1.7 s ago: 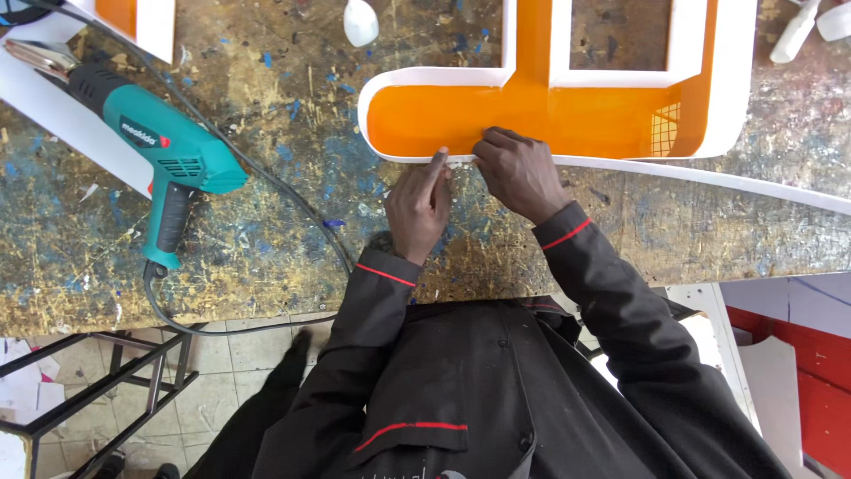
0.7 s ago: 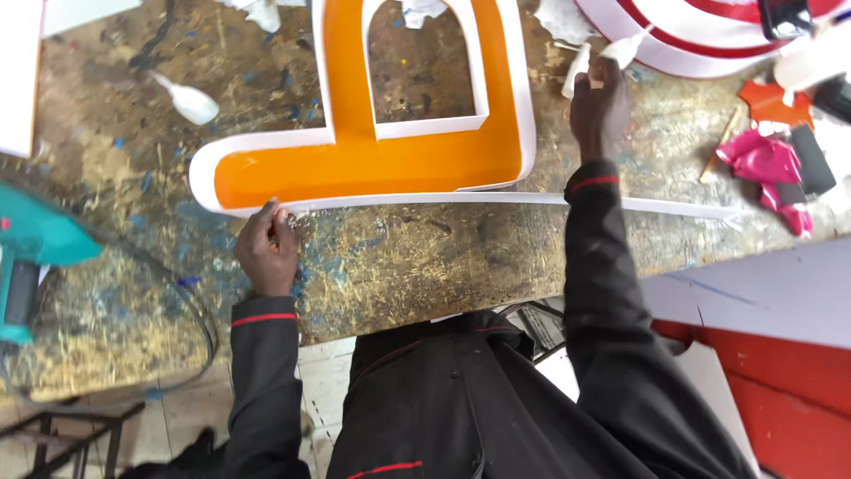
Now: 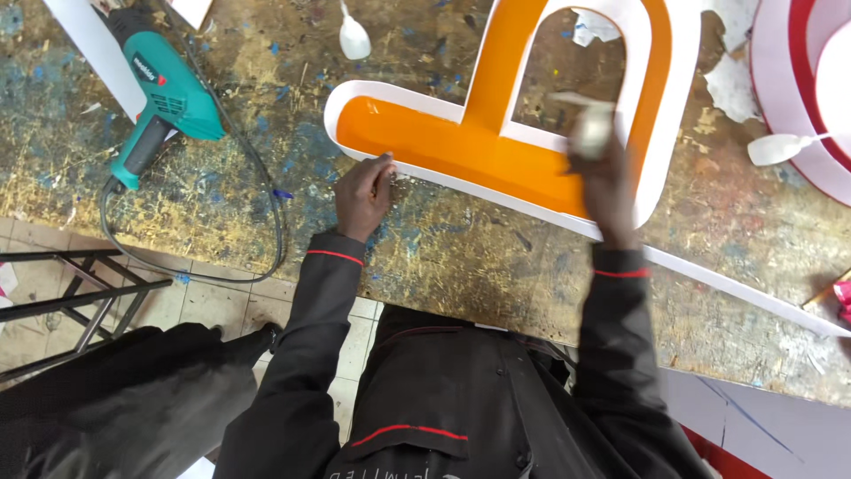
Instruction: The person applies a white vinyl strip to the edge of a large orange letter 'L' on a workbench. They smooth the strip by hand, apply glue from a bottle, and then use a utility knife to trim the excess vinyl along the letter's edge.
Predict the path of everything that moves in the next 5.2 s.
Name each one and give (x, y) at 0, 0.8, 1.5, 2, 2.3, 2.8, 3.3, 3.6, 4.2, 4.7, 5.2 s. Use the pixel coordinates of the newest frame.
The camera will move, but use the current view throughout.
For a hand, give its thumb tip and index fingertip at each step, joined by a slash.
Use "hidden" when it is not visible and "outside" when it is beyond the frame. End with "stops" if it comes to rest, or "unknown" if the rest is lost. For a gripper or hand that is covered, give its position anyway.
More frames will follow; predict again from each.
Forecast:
slim glue bottle with bent nozzle: (592, 129) (399, 132) (437, 43) stops
long white vinyl strip: (585, 228) (530, 200) (532, 192) (531, 197) (531, 201) (517, 196) (516, 192) (514, 191) (522, 198) (527, 203) (532, 204)
left hand: (392, 169)/(393, 158) (388, 177)/(395, 157) (392, 177)/(399, 158) (365, 175)/(365, 154) (332, 158)/(320, 131) (343, 154)/(324, 120) (342, 152)/(325, 119) (341, 156)/(326, 120) (343, 153)/(355, 151) (354, 156)/(356, 143) (356, 153)/(356, 147)
right hand: (567, 157)/(606, 105) (362, 117)/(388, 128) (428, 131)/(437, 86) (433, 174)/(435, 176) (435, 175)/(437, 178) (438, 172)/(438, 174) (440, 169)/(438, 173) (439, 170)/(437, 174) (436, 173)/(435, 173) (431, 173)/(435, 177) (428, 175)/(433, 182)

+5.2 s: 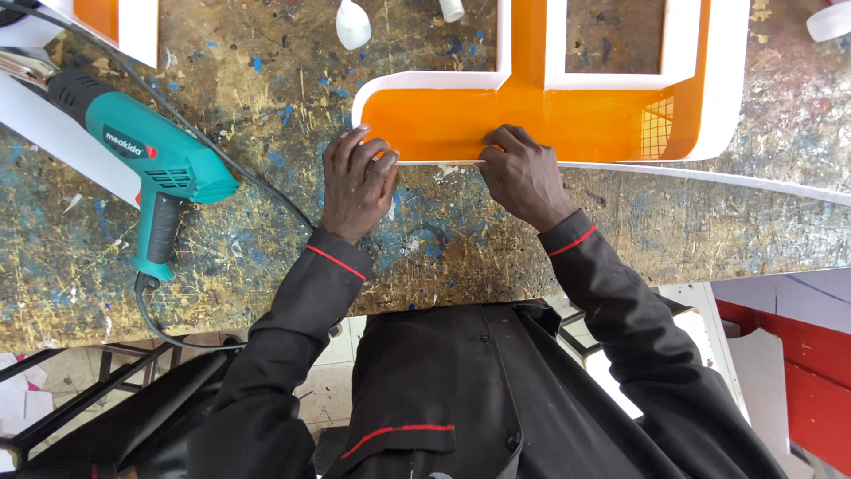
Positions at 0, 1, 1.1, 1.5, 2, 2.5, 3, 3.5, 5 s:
rounded white glue bottle: (352, 25) (352, 25) (352, 25) (352, 25) (352, 25) (352, 25) (357, 10) (506, 121) (426, 125)
long white vinyl strip: (617, 166) (618, 165) (617, 166) (621, 165) (624, 164) (664, 165) (534, 158) (618, 143) (607, 162)
left hand: (394, 162)/(396, 158) (397, 187)/(397, 174) (417, 201)/(420, 192) (480, 187)/(491, 160) (477, 171)/(484, 152) (478, 173)/(480, 159) (477, 172)/(477, 160) (481, 183)/(479, 153) (490, 202)/(480, 183)
right hand: (478, 162)/(485, 167) (480, 162)/(484, 165) (482, 162)/(485, 166) (481, 161)/(487, 167) (481, 163)/(485, 164) (499, 134)/(482, 99) (361, 5)/outside (493, 122)/(502, 104) (415, 119)/(415, 105)

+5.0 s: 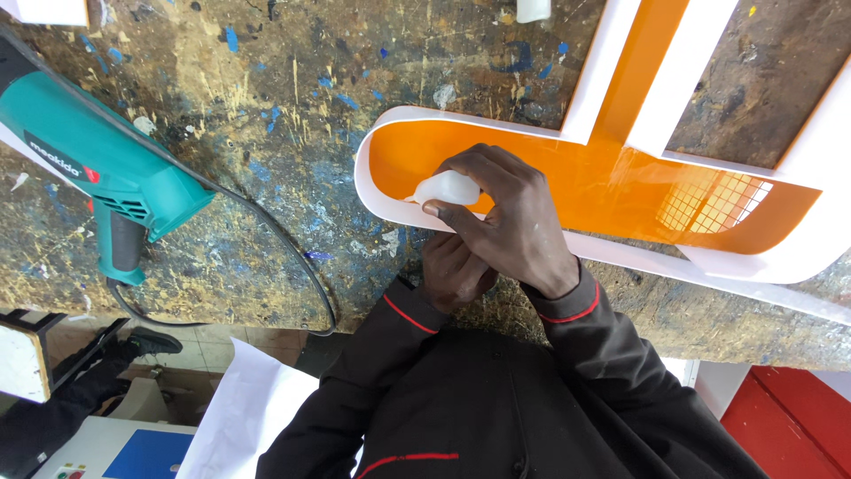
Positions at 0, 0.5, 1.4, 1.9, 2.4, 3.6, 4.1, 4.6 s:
rounded white glue bottle: (447, 190) (603, 198) (458, 21) stops
long white vinyl strip: (665, 266) (730, 296) (710, 321) (693, 300) (681, 300) (705, 297) stops
left hand: (509, 257)/(502, 231) (491, 240)/(501, 234) (500, 244)/(505, 227) (411, 217)/(414, 226) (414, 212)/(426, 221) (543, 263)/(564, 267) (427, 232)/(442, 237) (426, 222)/(445, 223)
right hand: (432, 195)/(436, 174) (596, 214)/(612, 186) (545, 239)/(568, 196) (569, 232)/(568, 231) (568, 239)/(568, 243) (570, 231)/(568, 230) (564, 227)/(567, 231) (566, 236)/(570, 234)

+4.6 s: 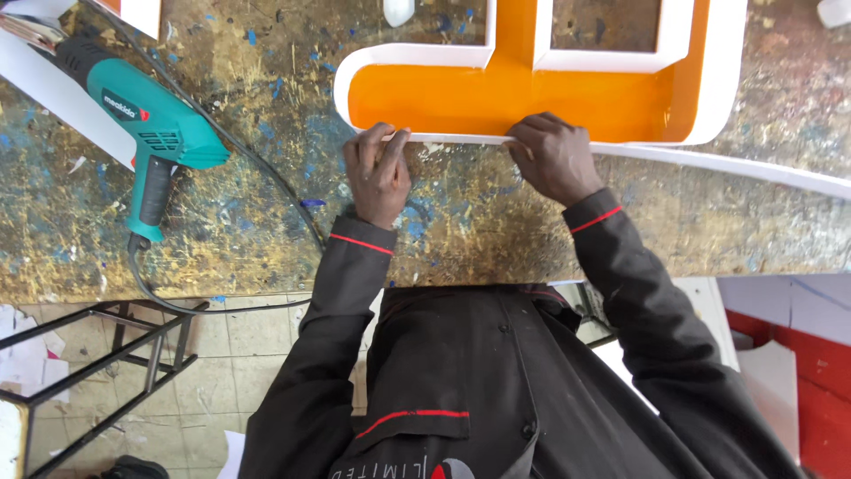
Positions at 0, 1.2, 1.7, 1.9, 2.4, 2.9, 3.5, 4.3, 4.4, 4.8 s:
left hand: (395, 144)/(409, 134) (403, 146)/(416, 134) (405, 147)/(420, 133) (409, 147)/(423, 134) (409, 145)/(424, 136) (407, 148)/(424, 137) (417, 148)/(425, 136) stops
right hand: (509, 141)/(512, 142) (506, 142)/(509, 143) (507, 139)/(510, 138) (507, 139)/(511, 140) (504, 137)/(505, 136) (507, 143)/(504, 135) (506, 143)/(507, 138) (504, 140)/(502, 138) (505, 141)/(500, 135) (505, 147)/(494, 115)

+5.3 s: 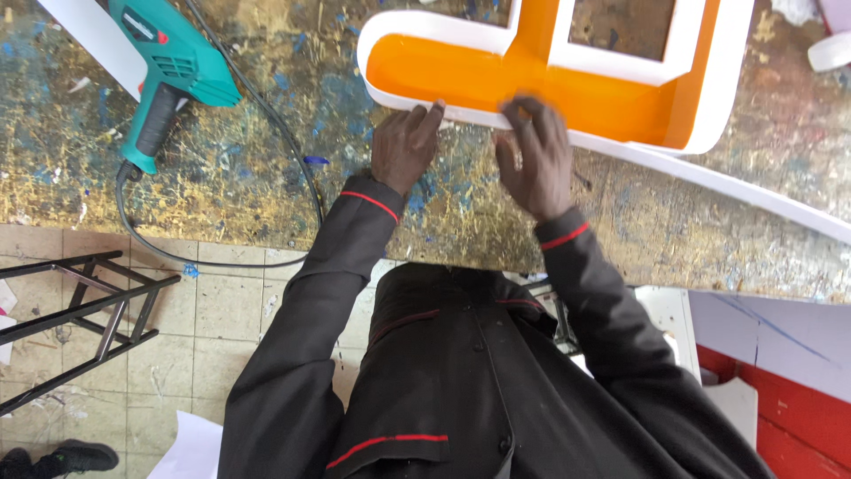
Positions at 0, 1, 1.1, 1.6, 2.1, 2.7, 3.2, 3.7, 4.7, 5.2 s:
right hand: (501, 134)/(498, 105) (485, 153)/(477, 152) (485, 154)/(476, 152) (485, 152)/(476, 151) (487, 151)/(478, 150) (488, 151)/(482, 148) (504, 146)/(496, 143) (507, 144)/(499, 143) (507, 141)/(500, 139) (501, 144)/(492, 144)

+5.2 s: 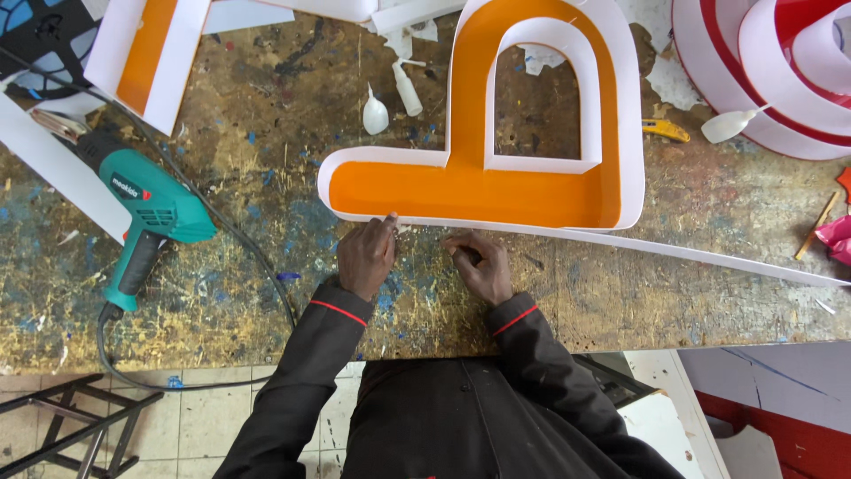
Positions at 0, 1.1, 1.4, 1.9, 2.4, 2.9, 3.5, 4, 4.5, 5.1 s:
rounded white glue bottle: (375, 114) (375, 114) (375, 114) (375, 114) (375, 114) (367, 117) (481, 165) (447, 181) (420, 182) (506, 182)
long white vinyl strip: (561, 233) (569, 237) (563, 235) (560, 233) (551, 229) (599, 208) (572, 204) (544, 204) (536, 212) (584, 205)
left hand: (387, 229)/(395, 216) (392, 227)/(390, 224) (390, 225)/(390, 217) (388, 222)/(391, 215) (394, 230)/(394, 230) (388, 223)/(384, 196) (396, 244)/(390, 214) (392, 247)/(390, 220) stops
right hand: (453, 242)/(445, 243) (453, 240)/(451, 239) (452, 242)/(447, 238) (455, 237)/(447, 241) (436, 245)/(426, 240) (370, 127)/(373, 120) (465, 169)/(483, 154) (430, 184)/(435, 174) (403, 185)/(411, 175) (486, 184)/(502, 181)

